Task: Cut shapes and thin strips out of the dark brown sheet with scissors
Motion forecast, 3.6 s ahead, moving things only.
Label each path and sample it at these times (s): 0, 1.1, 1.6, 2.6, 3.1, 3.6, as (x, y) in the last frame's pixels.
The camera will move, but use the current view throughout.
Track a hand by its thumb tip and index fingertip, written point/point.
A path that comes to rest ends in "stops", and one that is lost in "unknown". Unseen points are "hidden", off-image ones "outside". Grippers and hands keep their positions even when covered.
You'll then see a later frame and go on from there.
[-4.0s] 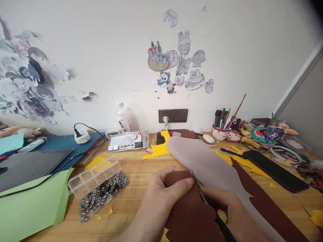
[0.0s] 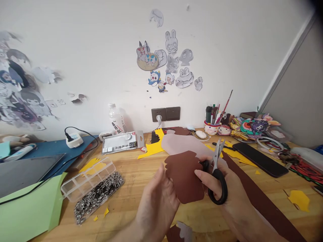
dark brown paper cutout: (185, 176) (166, 163) (168, 165) stops
black-handled scissors: (216, 171) (198, 187) (200, 191) stops
left hand: (167, 165)/(184, 163) (174, 161)/(170, 173) (175, 161)/(176, 174) (176, 162)/(179, 173) (176, 162)/(177, 174) (177, 163)/(177, 171)
right hand: (195, 169)/(197, 161) (187, 198)/(181, 187) (187, 205)/(182, 194) (186, 205)/(183, 196) (188, 207)/(186, 198) (189, 208)/(187, 199)

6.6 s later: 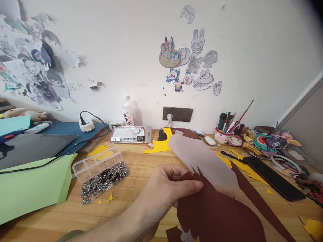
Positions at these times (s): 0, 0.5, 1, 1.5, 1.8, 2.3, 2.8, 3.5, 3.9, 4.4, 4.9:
dark brown paper cutout: (215, 214) (214, 213) (208, 205) (203, 202) (195, 186) (186, 172) (182, 167) (184, 169) stops
black-handled scissors: hidden hidden (226, 179) (235, 187) (227, 190) (225, 187) (216, 199) (215, 205) stops
left hand: (205, 184)/(200, 192) (204, 182)/(201, 190) (202, 179)/(196, 190) (212, 197)/(206, 197) (199, 178)/(199, 173) (193, 166)/(196, 170) (193, 163)/(194, 169) (195, 165)/(195, 174) (194, 161)/(198, 164) (195, 160)/(199, 166) (195, 162)/(201, 166)

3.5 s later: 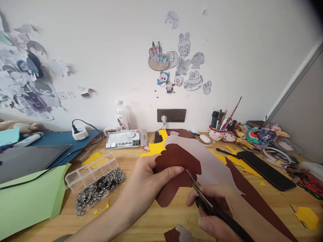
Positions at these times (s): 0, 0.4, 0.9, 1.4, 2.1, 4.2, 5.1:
dark brown paper cutout: (175, 170) (175, 170) (175, 170) (174, 170) (175, 172) (166, 201) (172, 195)
black-handled scissors: (207, 203) (208, 203) (208, 203) (208, 203) (213, 198) (209, 210) (210, 205)
left hand: (184, 165)/(186, 174) (183, 162)/(188, 164) (183, 161)/(189, 166) (184, 162)/(191, 165) (185, 166)/(186, 169) (187, 193)/(190, 177) (192, 193)/(190, 174)
right hand: (200, 223)/(200, 219) (196, 224)/(189, 208) unknown

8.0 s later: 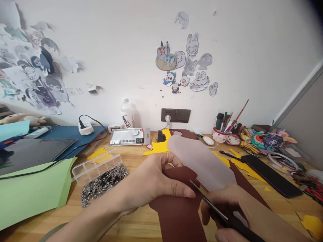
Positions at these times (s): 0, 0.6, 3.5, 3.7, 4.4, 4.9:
dark brown paper cutout: (179, 206) (174, 210) (203, 203) (197, 207) (184, 178) (178, 167)
black-handled scissors: (222, 216) (220, 222) (231, 173) (238, 177) (233, 182) (215, 197)
left hand: (200, 196)/(192, 179) (198, 206)/(198, 185) (204, 185)/(199, 186) (209, 192)/(203, 189) (189, 166)/(195, 167) (188, 158)/(188, 167)
right hand: (219, 231)/(203, 219) (224, 240)/(211, 229) (217, 170)/(213, 179) (213, 181)/(207, 167) (209, 178)/(208, 167) (201, 208)/(192, 194)

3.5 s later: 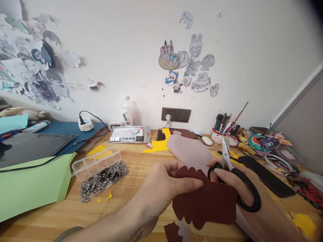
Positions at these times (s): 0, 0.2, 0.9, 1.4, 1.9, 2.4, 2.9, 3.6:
dark brown paper cutout: (203, 198) (197, 202) (184, 175) (179, 164) (182, 170) stops
black-handled scissors: (230, 171) (237, 175) (232, 180) (214, 194) (215, 197) stops
left hand: (205, 181)/(199, 183) (209, 189)/(203, 185) (190, 163)/(195, 165) (189, 156)/(189, 165) (193, 161)/(196, 167) (192, 162)/(195, 169) (193, 161)/(195, 168) (193, 164)/(194, 170)
right hand: (217, 168)/(212, 177) (213, 178)/(207, 165) (209, 175)/(208, 165) (200, 204)/(192, 191) (203, 211)/(195, 198) (205, 212)/(197, 202) stops

